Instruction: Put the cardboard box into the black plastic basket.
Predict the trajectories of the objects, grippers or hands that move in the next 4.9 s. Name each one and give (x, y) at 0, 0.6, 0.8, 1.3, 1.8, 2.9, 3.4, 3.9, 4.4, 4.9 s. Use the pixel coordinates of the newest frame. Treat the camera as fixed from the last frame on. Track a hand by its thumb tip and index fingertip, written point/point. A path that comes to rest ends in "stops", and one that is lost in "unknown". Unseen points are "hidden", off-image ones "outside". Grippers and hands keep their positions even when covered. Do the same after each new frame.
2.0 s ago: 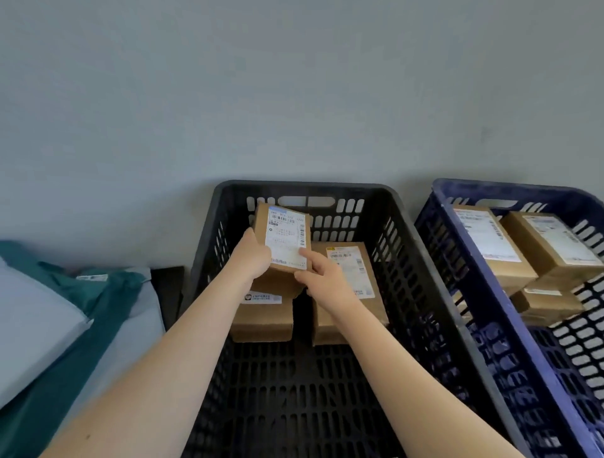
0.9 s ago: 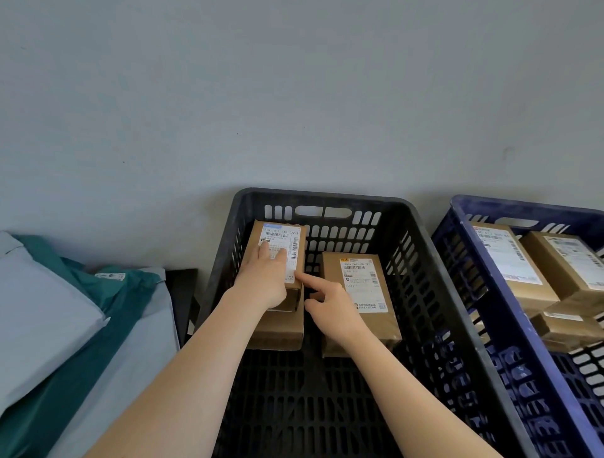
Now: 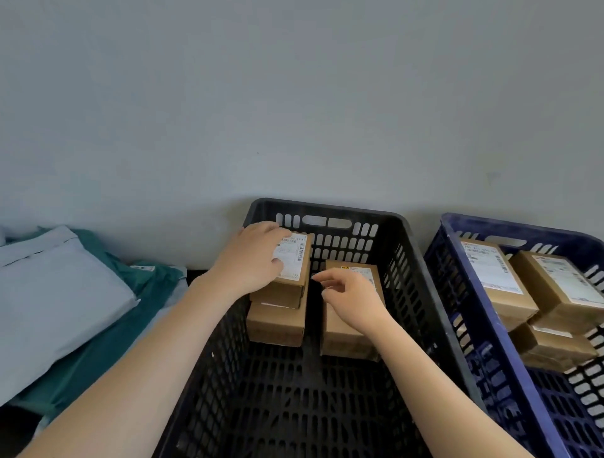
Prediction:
left hand: (278, 256)/(292, 224) (101, 309)/(119, 279) (31, 331)/(52, 301) outside outside outside outside outside outside outside
right hand: (326, 289)/(311, 273) (191, 302)/(166, 293) (120, 315)/(89, 308) outside outside outside outside outside outside outside

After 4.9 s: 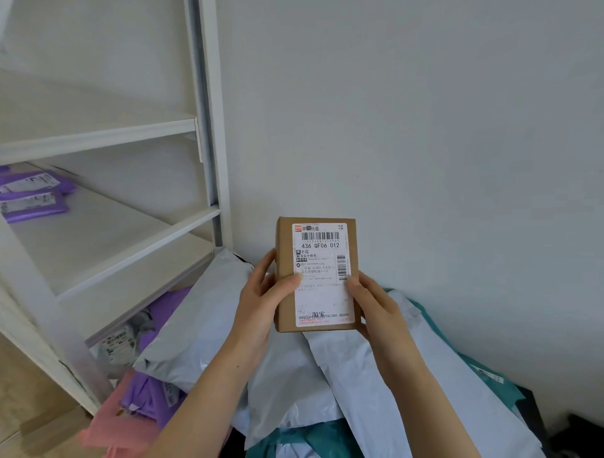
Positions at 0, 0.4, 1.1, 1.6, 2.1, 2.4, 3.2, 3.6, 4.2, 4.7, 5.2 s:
cardboard box with red-marked label: (317, 274) (323, 273) (331, 269) (327, 271) (378, 306) (471, 372) hidden hidden outside outside outside
left hand: (309, 281)/(287, 247) (306, 275)/(299, 245) (313, 267)/(313, 241) (301, 274)/(306, 242) (349, 316)/(341, 273) (446, 387)/(424, 328) unknown
right hand: (346, 280)/(338, 268) (352, 278)/(347, 262) (360, 274)/(355, 255) (356, 278)/(351, 256) (409, 325)/(407, 295) (534, 428)/(538, 388) unknown

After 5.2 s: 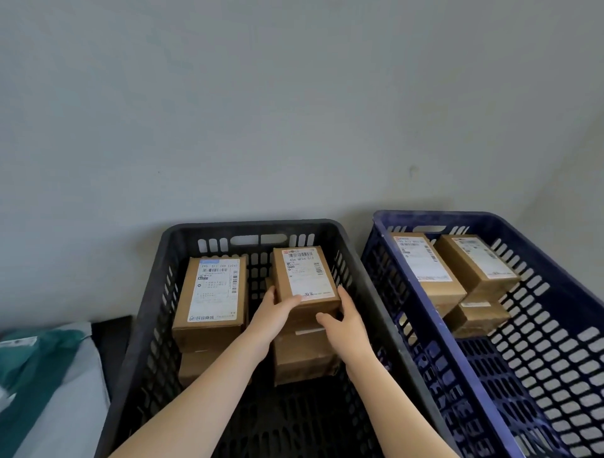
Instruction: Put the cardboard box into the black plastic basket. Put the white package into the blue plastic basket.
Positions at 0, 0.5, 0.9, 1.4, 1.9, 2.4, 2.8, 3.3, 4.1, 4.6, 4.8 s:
left hand: (301, 292)/(281, 281) (298, 292)/(281, 284) (303, 295)/(283, 264) (292, 296)/(293, 261) (177, 390)/(177, 332) outside outside outside outside outside outside
right hand: (320, 311)/(340, 282) (314, 318)/(337, 282) (316, 324)/(329, 280) (330, 325)/(321, 300) (260, 370)/(240, 339) outside outside outside outside outside outside

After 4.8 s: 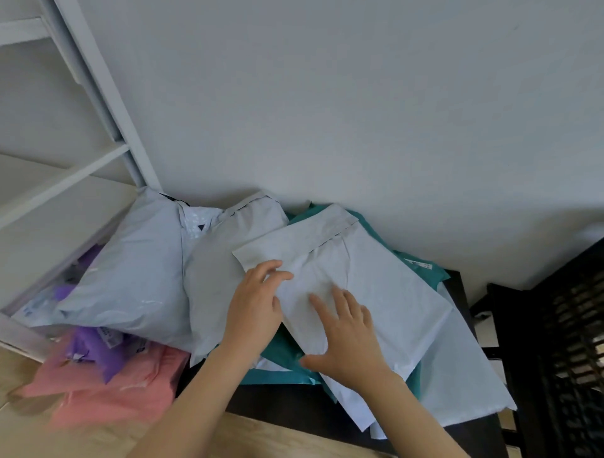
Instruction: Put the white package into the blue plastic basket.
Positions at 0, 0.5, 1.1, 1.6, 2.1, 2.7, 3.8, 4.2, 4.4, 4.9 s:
white package with yellow-marked label: (340, 295) (338, 294) (345, 280) (358, 240) (366, 265) (377, 268) (342, 279) (340, 280) (339, 275) (343, 266)
left hand: (263, 297)/(288, 277) (275, 288)/(292, 267) (289, 273)/(301, 251) (315, 238)/(291, 209) (338, 253)/(328, 227) (352, 283)/(326, 254) (299, 273)/(285, 237) (284, 263)/(285, 247) (280, 258)/(284, 243) (281, 248)/(282, 231)
right hand: (301, 358)/(310, 296) (335, 302)/(339, 281) (390, 298)/(381, 272) (410, 245)/(406, 224) (428, 204)/(419, 205) (381, 299)/(382, 278) (367, 312)/(376, 283) (376, 280)/(405, 263) (382, 270)/(408, 263) (386, 259)/(396, 260)

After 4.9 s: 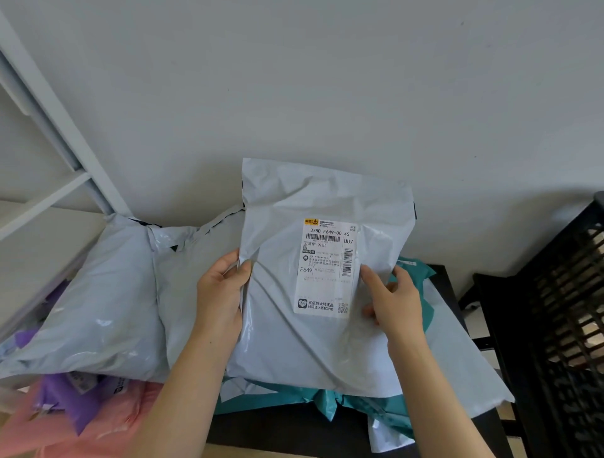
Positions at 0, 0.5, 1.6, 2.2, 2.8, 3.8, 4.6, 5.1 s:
white package with yellow-marked label: (323, 276) (314, 270) (321, 251) (359, 270) (548, 313) hidden hidden outside
left hand: (254, 265)/(253, 247) (252, 262)/(249, 247) (278, 235)/(275, 226) (324, 238)/(319, 249) (441, 252)/(438, 265) unknown
right hand: (364, 265)/(375, 263) (363, 265)/(384, 257) (363, 271)/(370, 269) (403, 277)/(410, 288) (556, 338)/(556, 338) unknown

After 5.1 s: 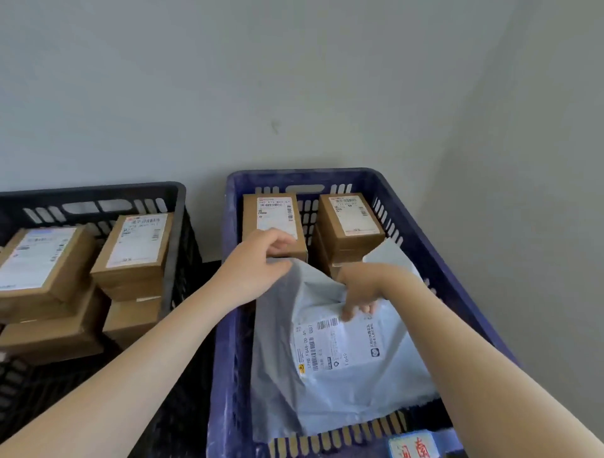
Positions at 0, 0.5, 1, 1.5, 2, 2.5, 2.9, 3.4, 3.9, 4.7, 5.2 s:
white package with yellow-marked label: (335, 345) (337, 371) (335, 366) (337, 367) (340, 371) (336, 365) (335, 364) (341, 366) (329, 360) (329, 360) hidden
left hand: (290, 258)/(300, 238) (304, 326)/(304, 313) (302, 375)/(297, 350) (275, 336)/(272, 320) (276, 345)/(278, 341) (295, 384)/(286, 374) (286, 381)/(277, 363) (290, 367)/(280, 348) (263, 253)/(264, 241) outside outside
right hand: (342, 320)/(347, 303) (348, 303)/(339, 302) (367, 376)/(357, 368) (364, 359)/(342, 327) (367, 363)/(344, 328) (350, 337)/(326, 308) (344, 332)/(319, 302) (332, 320)/(320, 309) (295, 257)/(283, 258) outside outside

